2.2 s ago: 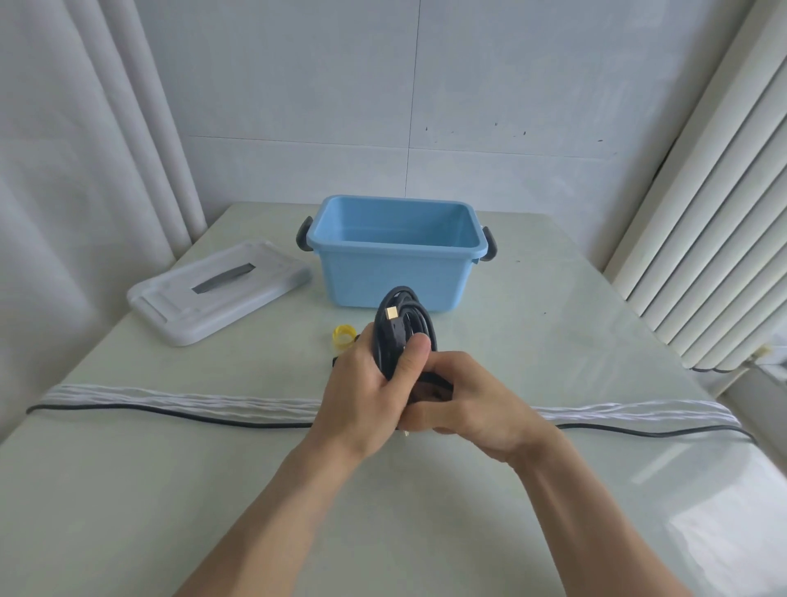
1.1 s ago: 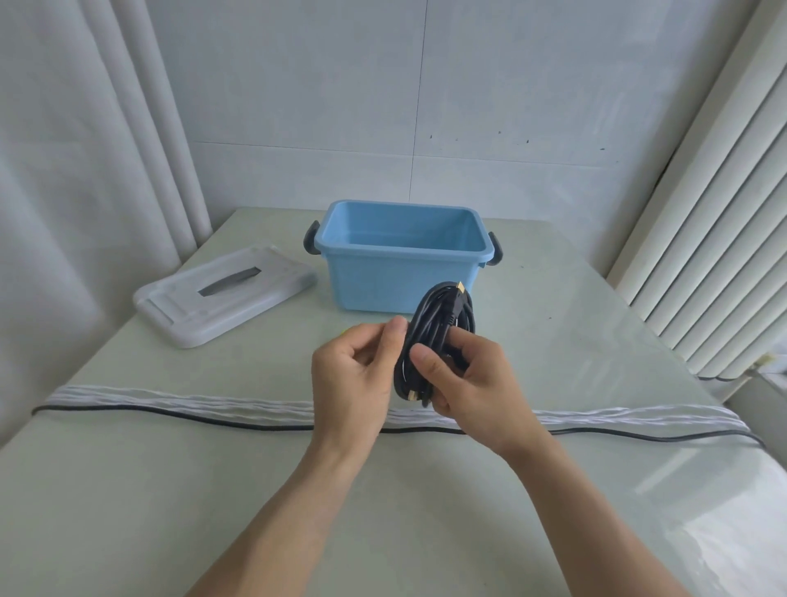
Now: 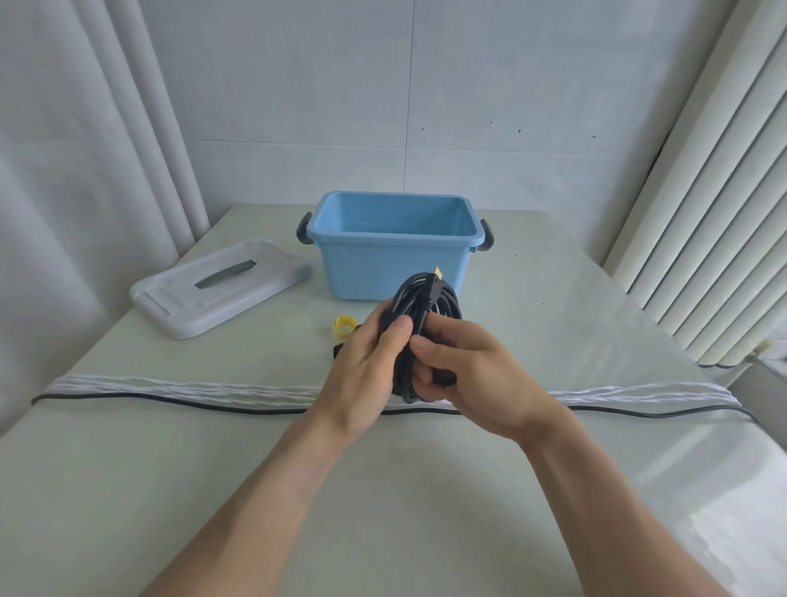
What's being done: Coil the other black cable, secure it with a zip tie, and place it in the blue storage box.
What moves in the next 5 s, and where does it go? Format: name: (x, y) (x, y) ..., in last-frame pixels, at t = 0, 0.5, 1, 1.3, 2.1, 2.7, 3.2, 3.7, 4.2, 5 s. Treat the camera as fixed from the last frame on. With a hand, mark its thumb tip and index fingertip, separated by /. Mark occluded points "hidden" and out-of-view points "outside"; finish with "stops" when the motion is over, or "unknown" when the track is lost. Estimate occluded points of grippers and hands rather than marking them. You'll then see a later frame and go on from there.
black HDMI cable with gold plugs: (422, 322) (424, 335) (422, 333) (414, 332) (408, 323) (416, 343) (421, 379) (415, 369) (420, 381) (409, 384)
black strap tie: (443, 374) (462, 333) (468, 315) (462, 331) (455, 381) (450, 312) (408, 338) (415, 338) (412, 347) (421, 354)
left hand: (405, 318)/(429, 313) (397, 306)/(435, 333) (409, 311)/(440, 318) (384, 296)/(440, 312) (412, 320)/(412, 309) (409, 331)/(408, 349) (431, 356)/(437, 373) (404, 352)/(397, 337) (421, 356)/(403, 346) (418, 368)/(429, 361)
right hand: (411, 338)/(397, 348) (418, 331)/(423, 334) (429, 315)/(435, 315) (421, 318)/(434, 326) (431, 344)/(418, 343) (454, 313)/(447, 311) (416, 330)/(395, 322) (431, 323)/(415, 319) (422, 339)/(405, 335) (434, 316)/(417, 315)

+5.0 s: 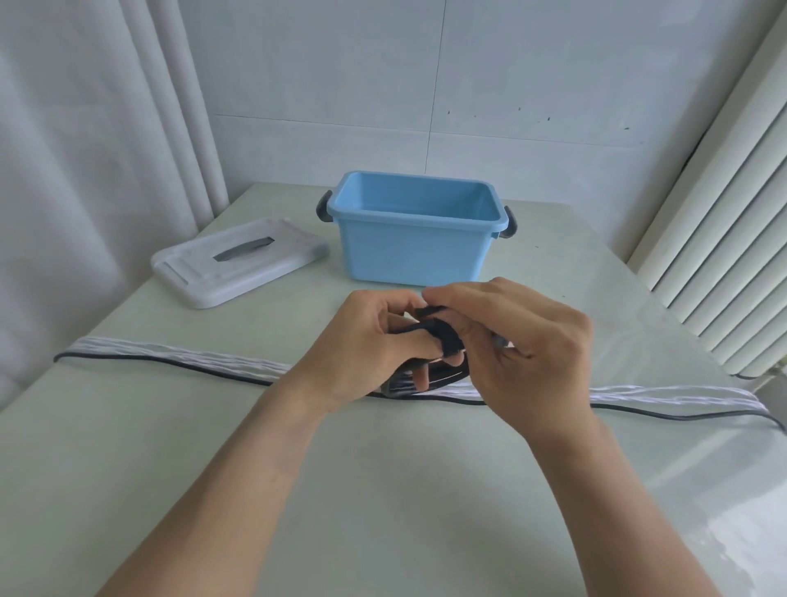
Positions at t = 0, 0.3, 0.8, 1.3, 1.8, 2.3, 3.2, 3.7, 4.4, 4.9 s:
black HDMI cable with gold plugs: (424, 363) (429, 350) (436, 350) (446, 351) (454, 356) (457, 351) (410, 316) (413, 324) (428, 332) (423, 334)
black strap tie: (440, 331) (456, 332) (464, 329) (465, 323) (478, 343) (460, 315) (398, 282) (413, 286) (436, 289) (419, 281)
left hand: (435, 348)/(446, 341) (449, 355)/(455, 350) (456, 354)/(451, 351) (456, 359)/(460, 353) (482, 360)/(464, 319) (488, 367)/(479, 324) (413, 291)/(408, 286) (420, 295)/(422, 263) (436, 315)/(439, 257) (415, 286)/(416, 269)
right hand: (455, 293)/(438, 292) (463, 293)/(447, 284) (467, 286)/(451, 275) (459, 299)/(447, 295) (470, 314)/(458, 314) (471, 302)/(460, 286) (412, 317)/(401, 318) (424, 319)/(428, 333) (432, 297)/(453, 329) (458, 291)/(439, 266)

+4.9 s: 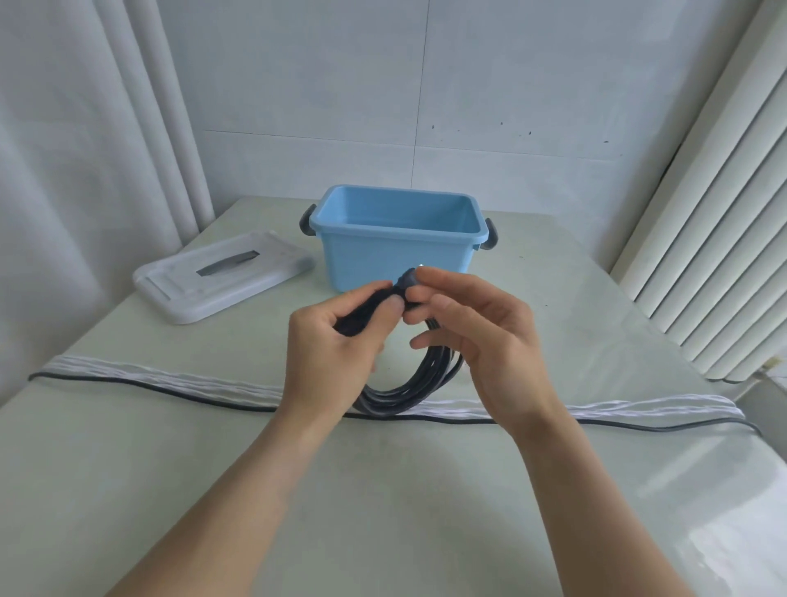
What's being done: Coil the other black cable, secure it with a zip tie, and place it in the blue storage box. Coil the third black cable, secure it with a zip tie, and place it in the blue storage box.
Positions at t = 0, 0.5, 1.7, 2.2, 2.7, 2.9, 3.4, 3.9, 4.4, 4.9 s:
black HDMI cable with gold plugs: (403, 347) (391, 353) (412, 158) (402, 215) stops
thin black cable: (412, 418) (412, 418) (412, 418) (412, 418) (412, 418) (392, 417) (340, 434) (333, 447) (313, 464) (307, 438)
left hand: (393, 300)/(394, 283) (381, 299)/(380, 298) (400, 185)/(427, 157) (394, 248)/(411, 248) (348, 363)/(344, 321) (302, 414)/(304, 400) (299, 426)/(287, 434) (85, 438)/(67, 440) outside (122, 471)/(88, 536)
right hand: (434, 305)/(415, 280) (422, 316)/(407, 300) (461, 311)/(453, 310) (459, 321)/(447, 320) (441, 348)/(442, 336) (444, 342)/(450, 329) (362, 466)/(362, 439) (418, 452)/(456, 466) (436, 460)/(480, 483) (483, 475)/(510, 483)

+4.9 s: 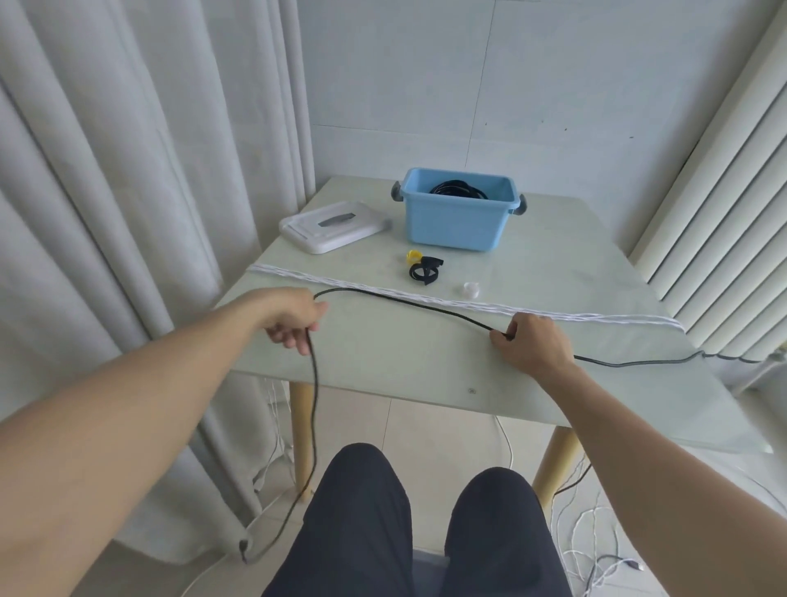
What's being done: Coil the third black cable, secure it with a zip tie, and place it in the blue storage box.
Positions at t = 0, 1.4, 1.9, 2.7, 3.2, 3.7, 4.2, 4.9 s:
thin black cable: (406, 302) (527, 342) (507, 378) (536, 363) (542, 326) (548, 299) (453, 433) (487, 356)
left hand: (319, 304)/(309, 328) (496, 373)/(477, 396) (478, 361)/(493, 384) (515, 350)/(512, 386) (521, 360)/(508, 385) (452, 343)/(459, 363) (463, 329)/(483, 307) (479, 337)/(465, 376)
right hand: (500, 333)/(515, 341) (581, 330)/(582, 333) (532, 375)/(533, 339) (512, 376)/(520, 319) (577, 317)/(569, 329) (639, 341)/(636, 352) (496, 466)/(479, 462) (517, 353)/(482, 352)

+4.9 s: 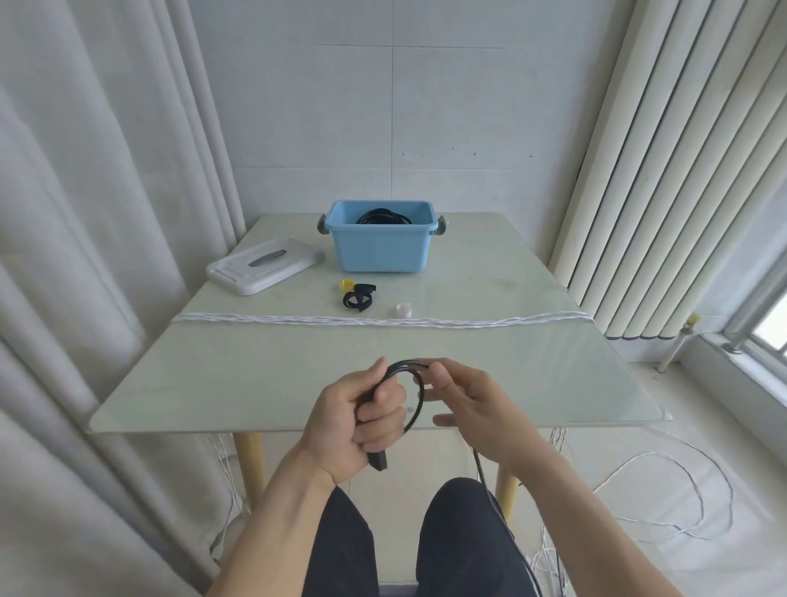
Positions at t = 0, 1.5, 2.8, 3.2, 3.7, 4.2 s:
thin black cable: (406, 375) (337, 361) (423, 418) (400, 418) (413, 415) (342, 366)
left hand: (392, 359)/(385, 398) (287, 347)/(298, 338) (401, 385)/(393, 412) (372, 381)/(367, 415) (377, 398)/(386, 415) (293, 360)/(303, 380)
right hand: (432, 368)/(406, 372) (454, 431)/(456, 451) (457, 382)/(444, 421) (439, 386)/(411, 423) (445, 383)/(425, 404) (429, 449)/(453, 460)

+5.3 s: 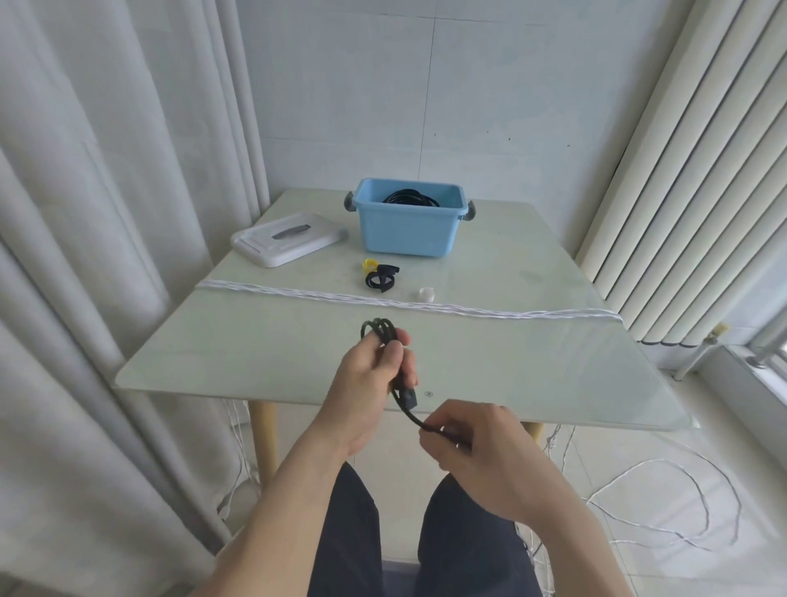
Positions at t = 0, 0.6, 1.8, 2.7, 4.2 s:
thin black cable: (393, 369) (433, 424) (397, 368) (379, 384) (353, 357)
left hand: (394, 343)/(409, 345) (436, 362)/(445, 420) (359, 345)/(351, 374) (401, 359)/(403, 364) (301, 340)/(312, 361)
right hand: (424, 431)/(425, 442) (431, 390)/(441, 377) (431, 372)/(426, 365) (433, 392)/(462, 454) (454, 408)/(454, 399)

